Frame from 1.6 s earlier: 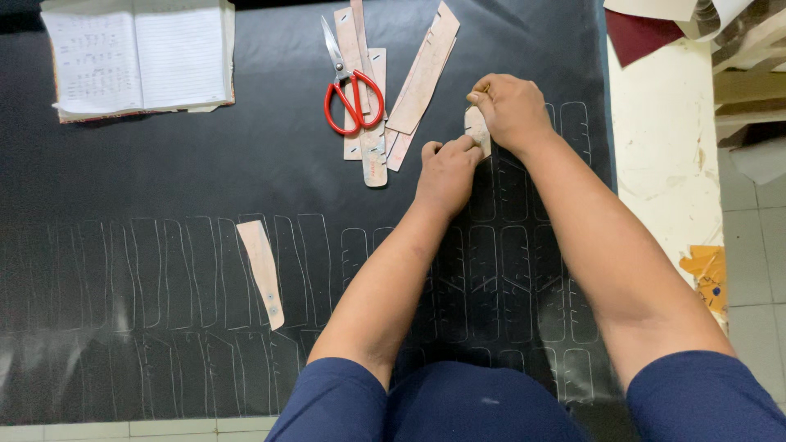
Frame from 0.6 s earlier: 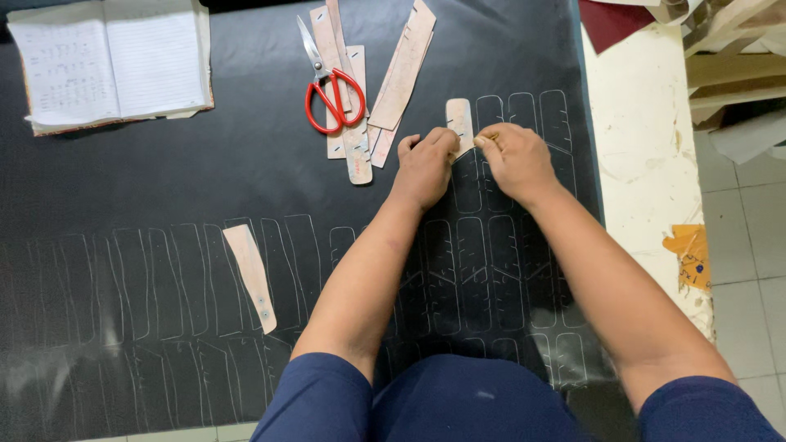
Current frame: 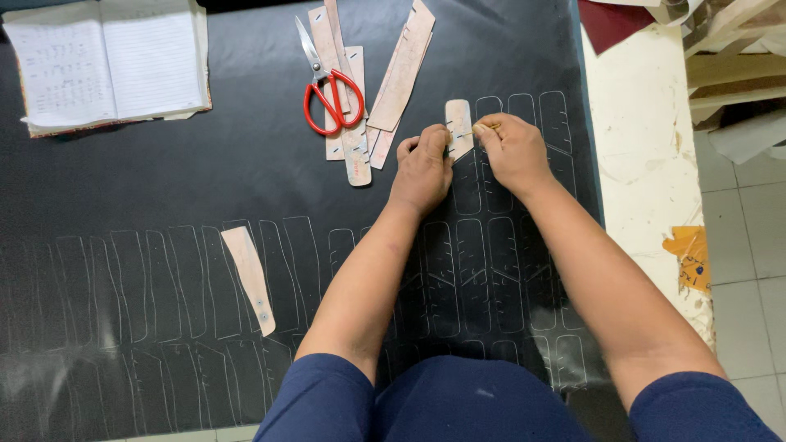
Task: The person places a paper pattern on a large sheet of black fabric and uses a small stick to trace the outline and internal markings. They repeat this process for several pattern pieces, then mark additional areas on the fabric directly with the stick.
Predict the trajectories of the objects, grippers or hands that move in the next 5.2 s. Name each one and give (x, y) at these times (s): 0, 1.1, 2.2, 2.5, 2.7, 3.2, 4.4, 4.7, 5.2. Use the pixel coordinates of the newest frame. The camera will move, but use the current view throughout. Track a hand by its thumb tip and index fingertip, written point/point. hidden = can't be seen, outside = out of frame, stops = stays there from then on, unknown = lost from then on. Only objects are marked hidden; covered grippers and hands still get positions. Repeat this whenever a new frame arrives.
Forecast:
short notched paper pattern: (458, 128) (424, 109) stops
thin yellow marking stick: (486, 128) (597, 141) (588, 147) (590, 153) (590, 152) (559, 151) (526, 157) (524, 163) (497, 158)
right hand: (479, 126)/(479, 126) (601, 120)/(576, 132) (579, 138)/(570, 142) (580, 145)/(572, 150) (578, 144)/(569, 148) (544, 143)/(537, 144) (515, 151)/(508, 149) (514, 158)/(505, 157) (488, 157)/(479, 152)

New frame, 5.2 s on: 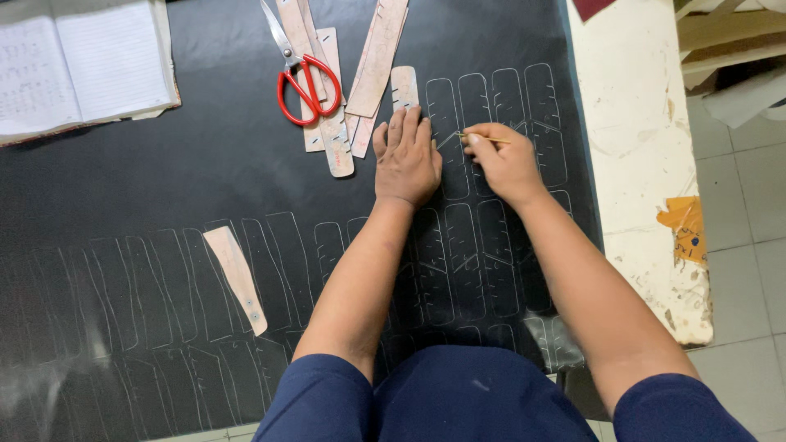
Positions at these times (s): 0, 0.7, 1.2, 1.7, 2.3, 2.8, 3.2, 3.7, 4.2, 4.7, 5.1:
short notched paper pattern: (405, 91) (405, 91) (405, 91) (405, 91) (403, 87) (421, 169) (418, 171) (418, 171) (418, 171) (404, 166) (382, 198)
long tapered paper pattern: (236, 279) (236, 279) (236, 279) (236, 279) (236, 279) (236, 279) (236, 279) (236, 279) (239, 267) (238, 270) (257, 259)
thin yellow marking stick: (484, 138) (475, 145) (537, 125) (543, 126) (570, 141) (508, 239) (500, 224) (495, 227) (487, 221) (416, 170) (418, 213)
left hand: (434, 145)/(424, 119) (432, 145)/(424, 120) (433, 146)/(424, 121) (433, 146)/(424, 121) (436, 143)/(429, 107) (440, 233)/(435, 197) (391, 303)/(385, 275) (367, 307)/(364, 291) (275, 289)/(248, 283) (279, 301)/(257, 286) (274, 302)/(259, 286)
right hand: (474, 137)/(465, 133) (464, 142)/(458, 140) (525, 119)/(518, 117) (534, 120)/(525, 118) (562, 130)/(548, 141) (502, 247)/(498, 230) (494, 245)/(499, 226) (490, 247)/(494, 221) (488, 227)/(486, 217) (406, 183)/(421, 153) (414, 222)/(410, 205)

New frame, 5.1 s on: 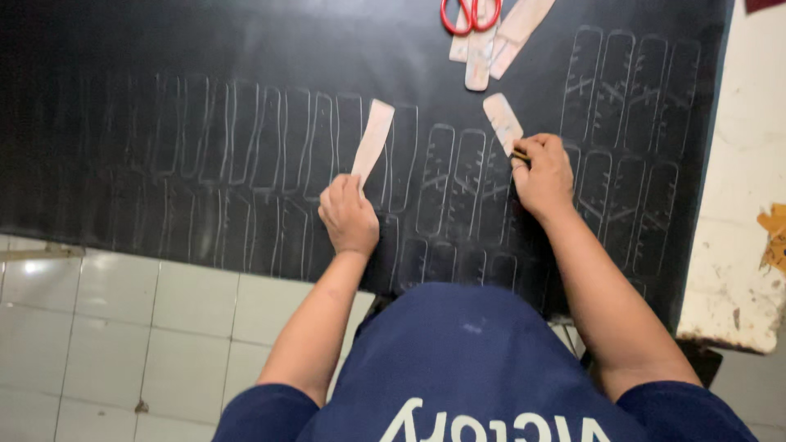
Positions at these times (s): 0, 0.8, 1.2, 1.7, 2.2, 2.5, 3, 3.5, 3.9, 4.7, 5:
long tapered paper pattern: (371, 144) (484, 246) (416, 229) (379, 169) (374, 167) (367, 167) (361, 166) (357, 166) (356, 167) (337, 172) (291, 208)
thin yellow marking stick: (521, 156) (541, 228) (507, 219) (468, 210) (431, 201) (425, 206) (421, 207) (418, 208) (416, 211) (402, 215) (369, 235)
left hand: (362, 195)/(356, 175) (437, 260)/(444, 248) (369, 226)/(369, 212) (151, 156)/(131, 137) (54, 129)/(15, 112) (89, 118)/(65, 102) (135, 124)/(127, 110) (184, 139)/(175, 120) (224, 151)/(216, 128) (299, 185)/(304, 155) (296, 185)/(303, 156)
right hand: (514, 163)/(516, 146) (525, 238)/(529, 215) (477, 219)/(477, 218) (418, 206)/(425, 201) (415, 199)/(426, 199) (410, 197)/(423, 198) (407, 199)/(421, 200) (403, 201)/(417, 201) (402, 202)/(415, 204) (386, 215)/(391, 215) (355, 239)/(357, 239)

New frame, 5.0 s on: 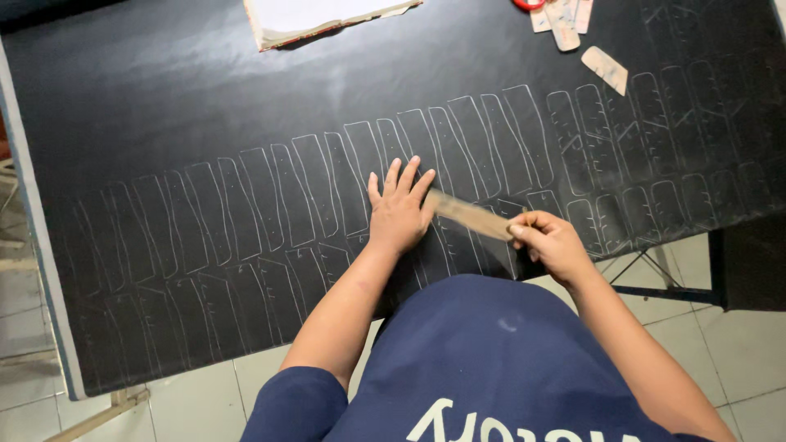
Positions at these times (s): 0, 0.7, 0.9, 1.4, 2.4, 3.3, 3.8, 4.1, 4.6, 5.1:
long tapered paper pattern: (470, 215) (477, 172) (448, 181) (286, 129) (227, 155) stops
thin yellow marking stick: (526, 217) (503, 195) (477, 199) (357, 130) (528, 276) hidden hidden hidden (565, 259) (551, 128)
large black fabric sheet: (387, 160) (387, 160) (387, 160) (387, 160) (335, 168) (329, 180) (322, 184) (322, 188) (322, 166) (321, 151)
left hand: (433, 202)/(430, 171) (416, 238)/(409, 209) (400, 262)/(390, 237) (226, 265)/(203, 249) (86, 289)/(79, 303) (64, 296)/(67, 303) (67, 323)/(63, 336) (71, 321)/(59, 334) (70, 315)/(55, 332) (129, 327)/(90, 323)
right hand: (515, 227)/(511, 228) (497, 201)/(492, 201) (477, 211)/(474, 213) (357, 145)/(351, 141) (515, 251)/(509, 269) (518, 259)/(525, 279) (515, 277)/(522, 298) (511, 278)/(515, 298) (594, 244)/(556, 245) (535, 114)/(538, 109)

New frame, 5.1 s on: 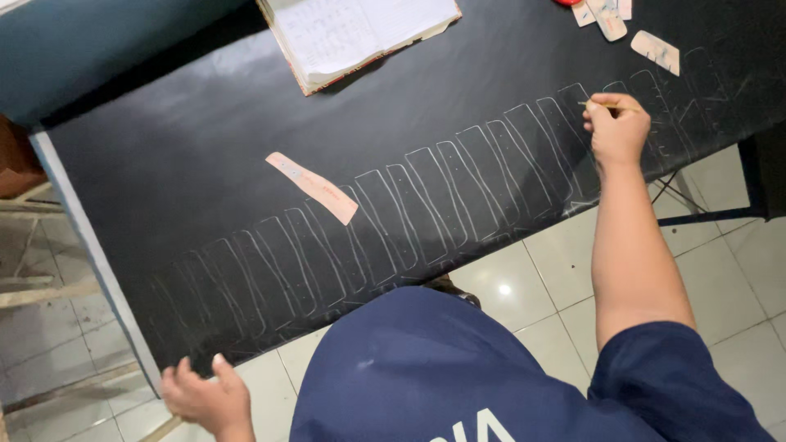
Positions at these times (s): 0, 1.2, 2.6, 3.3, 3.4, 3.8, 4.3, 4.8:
thin yellow marking stick: (607, 104) (540, 114) (492, 132) (449, 143) (446, 143) (395, 161) (393, 169) (377, 178)
left hand: (219, 361)/(183, 363) (230, 354)/(199, 353) (250, 346)/(213, 345) (255, 342)/(216, 342) (256, 340)/(216, 339) (257, 340)/(216, 340) (225, 328)/(220, 344) (184, 315)/(180, 331)
right hand: (588, 93)/(591, 88) (523, 112)/(525, 113) (473, 134)/(475, 133) (436, 146)/(438, 146) (428, 146)/(430, 145) (383, 167)/(384, 165) (375, 179)/(378, 179) (361, 180)/(365, 176)

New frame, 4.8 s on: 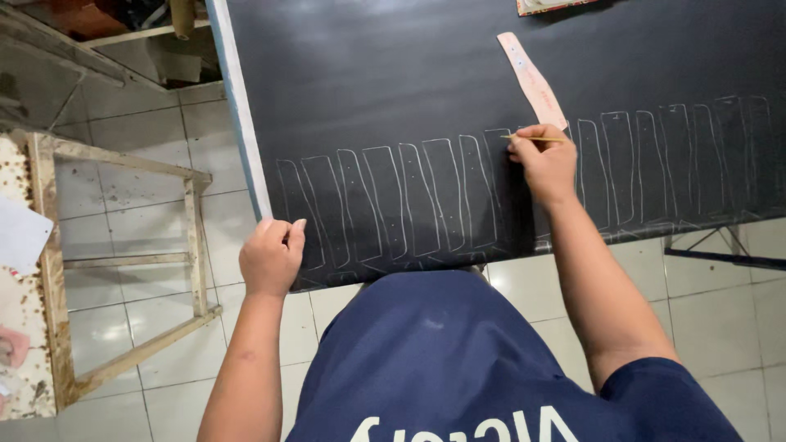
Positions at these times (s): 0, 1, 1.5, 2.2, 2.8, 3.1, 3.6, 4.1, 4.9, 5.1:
thin yellow marking stick: (534, 139) (479, 147) (459, 150) (422, 149) (362, 154) (366, 157) (339, 247) (331, 249) (394, 248) (392, 250)
left hand: (301, 223)/(290, 238) (297, 218)/(286, 235) (298, 218)/(287, 234) (298, 213)/(287, 228) (297, 211)/(288, 227) (295, 210)/(286, 226) (287, 208)/(279, 225) (282, 207)/(273, 224) (276, 209)/(267, 227) (277, 209)/(268, 228)
right hand: (516, 136)/(519, 132) (461, 146)/(464, 144) (442, 149)/(444, 147) (406, 148)/(407, 147) (349, 158)/(345, 153) (355, 159)/(351, 156) (333, 254)/(324, 250) (328, 255)/(317, 253) (386, 252)/(380, 247) (383, 254)/(376, 246)

